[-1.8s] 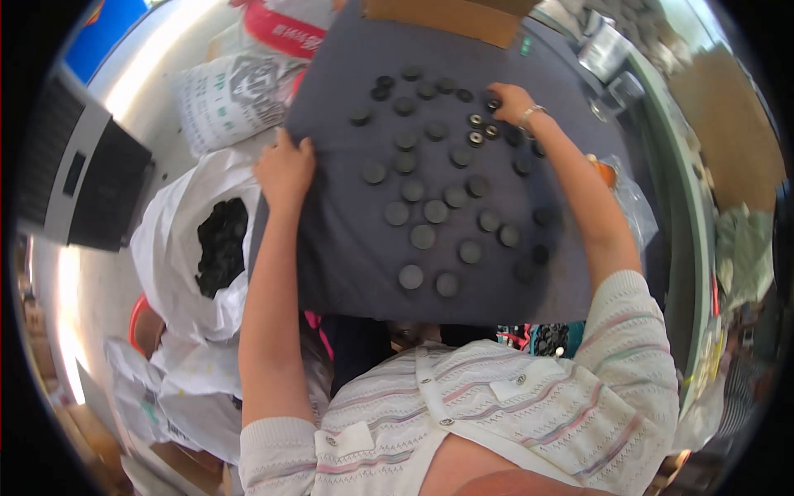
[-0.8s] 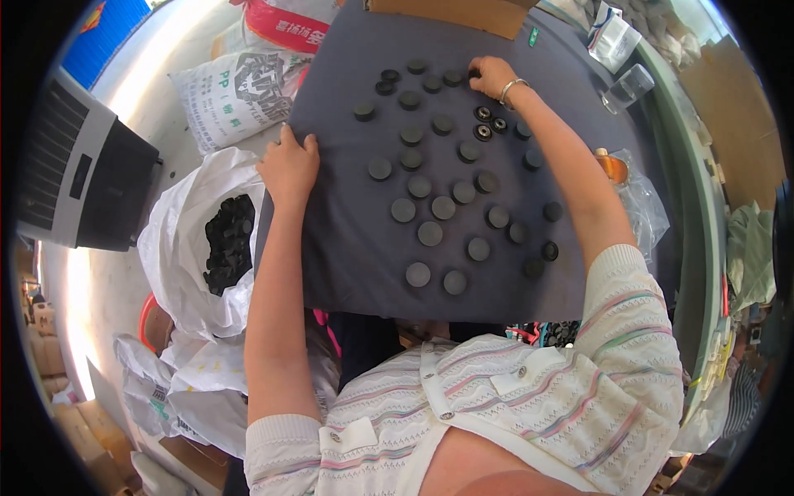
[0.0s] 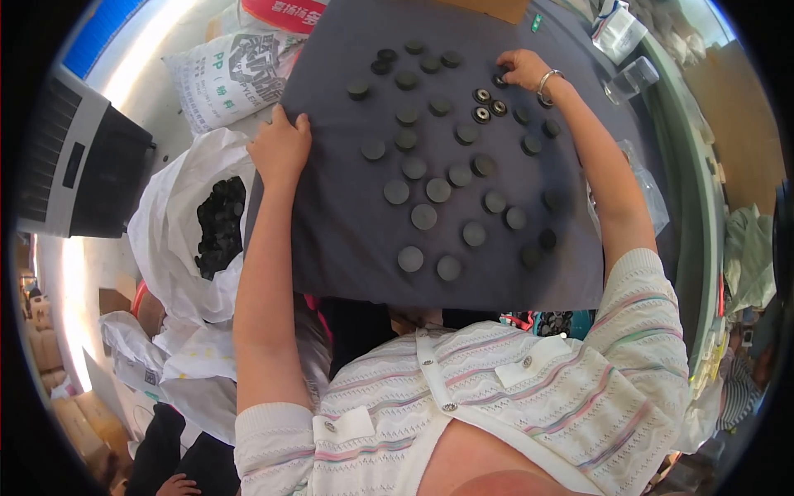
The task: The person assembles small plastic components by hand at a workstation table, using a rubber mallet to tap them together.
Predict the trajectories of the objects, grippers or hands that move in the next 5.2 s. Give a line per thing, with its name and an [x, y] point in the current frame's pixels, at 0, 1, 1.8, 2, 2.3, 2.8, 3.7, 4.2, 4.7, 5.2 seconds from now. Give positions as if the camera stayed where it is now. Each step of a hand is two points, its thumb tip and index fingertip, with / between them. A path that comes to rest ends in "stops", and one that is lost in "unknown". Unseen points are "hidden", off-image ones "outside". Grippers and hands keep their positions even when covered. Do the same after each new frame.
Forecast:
black round plastic cap: [504, 67] hidden hidden hidden [529, 71] stops
black round plastic cap: [387, 55] [389, 63] [390, 59] [396, 50] outside hidden hidden hidden hidden hidden
black cap with metal insert: [483, 95] [483, 95] [483, 95] [483, 95] [483, 95] [483, 95] [504, 79] [501, 71] [492, 76] [478, 84]
left hand: [301, 116]/[276, 109] [321, 106]/[297, 102] [317, 109]/[290, 104] [326, 104]/[301, 100] [300, 119]/[279, 120] [305, 115]/[281, 109] [317, 105]/[292, 103] [321, 105]/[294, 101] [317, 111]/[302, 112] [307, 112]/[283, 108]
right hand: [506, 77]/[498, 62] [402, 58]/[386, 51] [404, 59]/[388, 50] [406, 54]/[391, 40] [448, 5]/outside [494, 88]/[497, 77] [507, 85]/[493, 70] [498, 75]/[494, 64] [492, 71]/[500, 51] [502, 91]/[498, 78]

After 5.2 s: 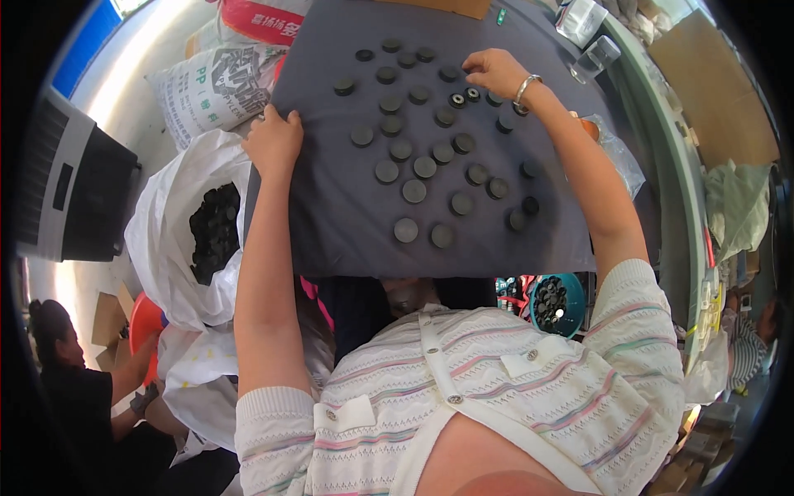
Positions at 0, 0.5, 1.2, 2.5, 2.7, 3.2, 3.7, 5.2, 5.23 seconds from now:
black cap with metal insert: [473, 93] [473, 93] [473, 93] [473, 93] [464, 94] [468, 85] [472, 89] [493, 95] [493, 95]
black round plastic cap: [530, 206] [530, 206] [530, 206] [530, 206] [530, 206] [530, 206] hidden [529, 193] [528, 190]
left hand: [291, 114]/[268, 113] [289, 115]/[266, 115] [288, 116]/[266, 118] [287, 115]/[263, 112] [287, 115]/[263, 111] [301, 108]/[283, 111] [301, 108]/[277, 110] [314, 187]/[294, 166] [317, 188]/[296, 166]
right hand: [469, 78]/[465, 66] [458, 106]/[445, 95] [383, 55]/[374, 45] [477, 127]/[470, 112] [467, 104]/[459, 88] [469, 97]/[462, 81] [472, 100]/[463, 85] [523, 206]/[519, 187] [520, 205]/[516, 187]

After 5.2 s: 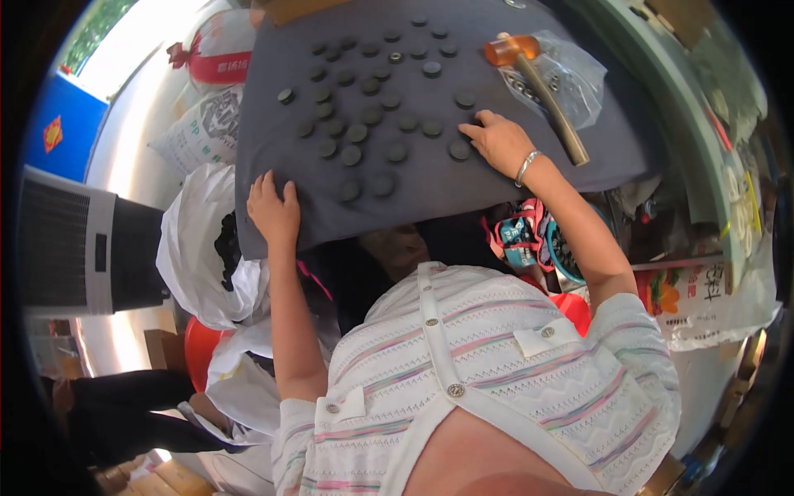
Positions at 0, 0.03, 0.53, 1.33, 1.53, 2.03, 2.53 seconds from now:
left hand: [286, 183]/[267, 172] [289, 183]/[269, 172] [293, 187]/[275, 177] [294, 191]/[276, 179] [295, 192]/[276, 180] [303, 182]/[283, 175] [303, 176]/[288, 172]
right hand: [477, 139]/[465, 122] [475, 139]/[463, 123] [502, 146]/[498, 126] [406, 60]/[398, 50] [403, 60]/[400, 53] [419, 49]/[408, 40] [464, 128]/[457, 126]

